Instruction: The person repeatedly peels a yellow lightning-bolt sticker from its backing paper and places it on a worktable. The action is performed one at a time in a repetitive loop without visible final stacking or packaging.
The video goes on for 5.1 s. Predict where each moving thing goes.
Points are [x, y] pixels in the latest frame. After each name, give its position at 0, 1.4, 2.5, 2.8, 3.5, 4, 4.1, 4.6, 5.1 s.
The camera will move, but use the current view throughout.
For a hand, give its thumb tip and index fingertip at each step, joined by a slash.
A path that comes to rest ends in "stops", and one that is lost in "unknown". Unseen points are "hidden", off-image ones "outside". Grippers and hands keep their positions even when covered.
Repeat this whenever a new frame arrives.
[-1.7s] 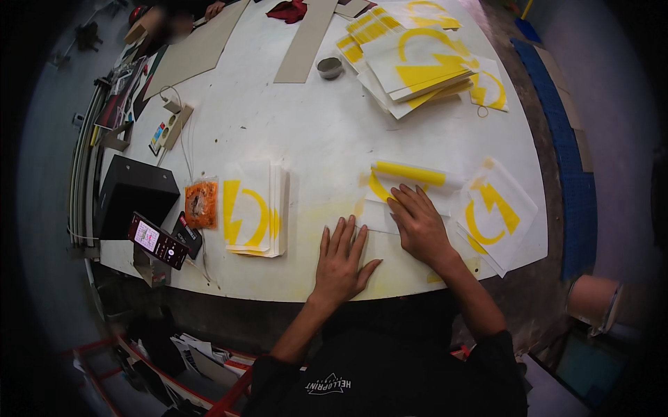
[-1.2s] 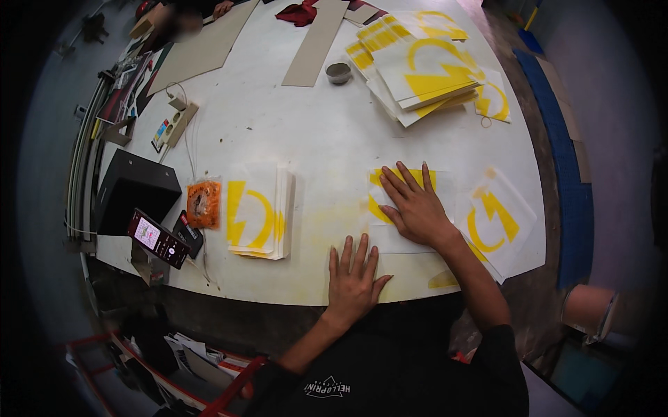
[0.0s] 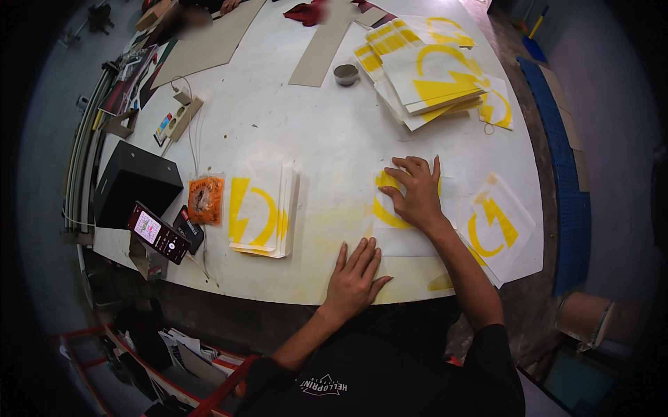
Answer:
white paper bag with yellow lightning logo: [412, 213] [414, 211] [421, 202] [405, 192] [397, 208] [397, 208] [397, 209] [387, 198] [385, 215]
translucent yellow plastic ruler: [443, 283] [443, 283] [443, 283] [457, 283] [436, 217] [389, 187] [401, 177] [461, 170] [461, 170]
left hand: [388, 278]/[378, 252] [388, 250]/[383, 243] [396, 245]/[377, 173] [390, 246]/[359, 173] [385, 265]/[354, 189] [386, 271]/[356, 194] [385, 271]/[356, 194] [368, 241]/[372, 201] [360, 255]/[368, 234]
right hand: [385, 189]/[388, 173] [383, 198]/[385, 173] [435, 256]/[439, 246] [439, 288]/[457, 274] [433, 231]/[435, 220] [391, 197]/[392, 189] [404, 188]/[406, 177] [414, 229]/[410, 208] [406, 255]/[407, 236]

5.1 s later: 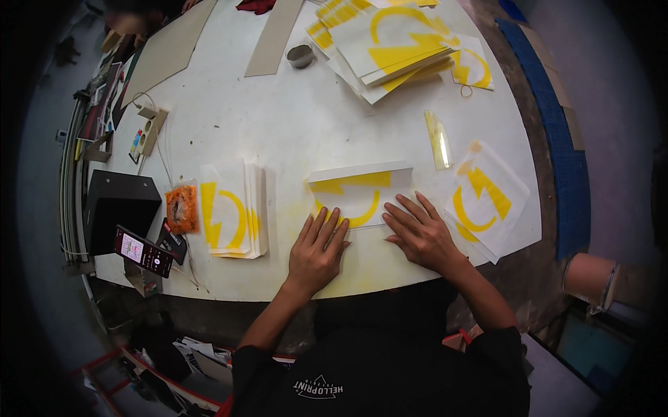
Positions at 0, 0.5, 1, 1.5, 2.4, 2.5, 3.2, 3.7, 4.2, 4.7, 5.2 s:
white paper bag with yellow lightning logo: [361, 197] [360, 198] [358, 198] [358, 198] [364, 200] [364, 201] [366, 201] [365, 202] [371, 203] [375, 205] [378, 202]
translucent yellow plastic ruler: [437, 140] [437, 140] [437, 140] [437, 140] [437, 140] [437, 140] [437, 140] [437, 140] [438, 136] [394, 177] [412, 202]
left hand: [341, 242]/[345, 221] [344, 244]/[342, 225] [342, 244]/[342, 225] [346, 248]/[340, 226] [362, 225]/[360, 204] [361, 231]/[362, 216] [364, 230]/[360, 227] [366, 228]/[342, 189] [370, 231]/[335, 194] [372, 229]/[335, 189] [373, 234]/[340, 203]
right hand: [389, 238]/[387, 217] [389, 243]/[388, 219] [390, 240]/[389, 218] [407, 231]/[406, 212] [361, 192]/[365, 183] [367, 204]/[365, 192] [346, 203]/[345, 189] [351, 179]/[354, 162] [437, 148]/[456, 142] [406, 190]/[407, 186] [428, 209]/[426, 198]

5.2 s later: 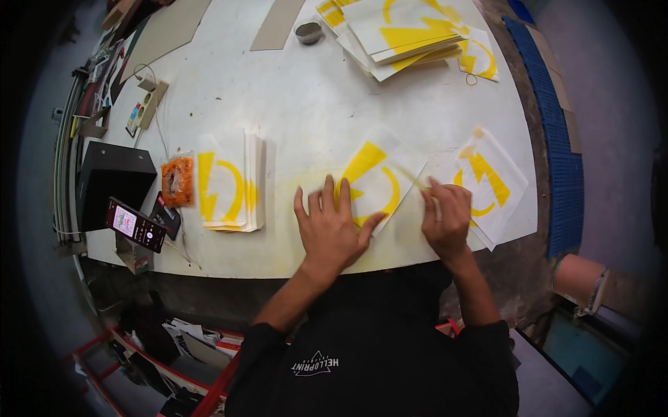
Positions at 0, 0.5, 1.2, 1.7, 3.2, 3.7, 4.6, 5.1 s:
white paper bag with yellow lightning logo: [380, 180] [373, 186] [369, 180] [369, 180] [363, 173] [358, 175] [356, 171] [356, 170]
translucent yellow plastic ruler: [415, 181] [373, 199] [386, 234] [398, 236] [386, 236] [437, 200] [441, 206] [441, 206]
left hand: [373, 213]/[341, 180] [357, 172]/[366, 154] [369, 206]/[383, 182] [386, 217]/[407, 200] [361, 210]/[376, 183] [356, 204]/[371, 180] [376, 202]/[390, 171] [382, 212]/[390, 171]
right hand: [430, 191]/[429, 179] [392, 222]/[382, 210] [401, 253]/[390, 241] [407, 255]/[398, 245] [398, 250]/[399, 235] [448, 214]/[454, 200] [400, 223]/[390, 206] [392, 224]/[383, 203]

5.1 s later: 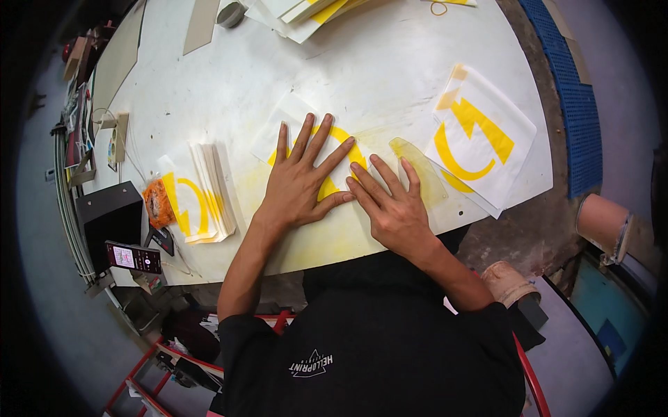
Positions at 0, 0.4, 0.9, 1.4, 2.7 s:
white paper bag with yellow lightning logo: [313, 149] [339, 129] [331, 139] [331, 144] [335, 146]
left hand: [353, 191]/[354, 141] [306, 174]/[324, 142] [302, 204]/[312, 194] [305, 199]/[300, 184] [317, 197]/[310, 176]
right hand: [369, 202]/[353, 180] [352, 229]/[328, 216] [360, 185]/[335, 175] [346, 197]/[328, 189] [352, 212]/[329, 191]

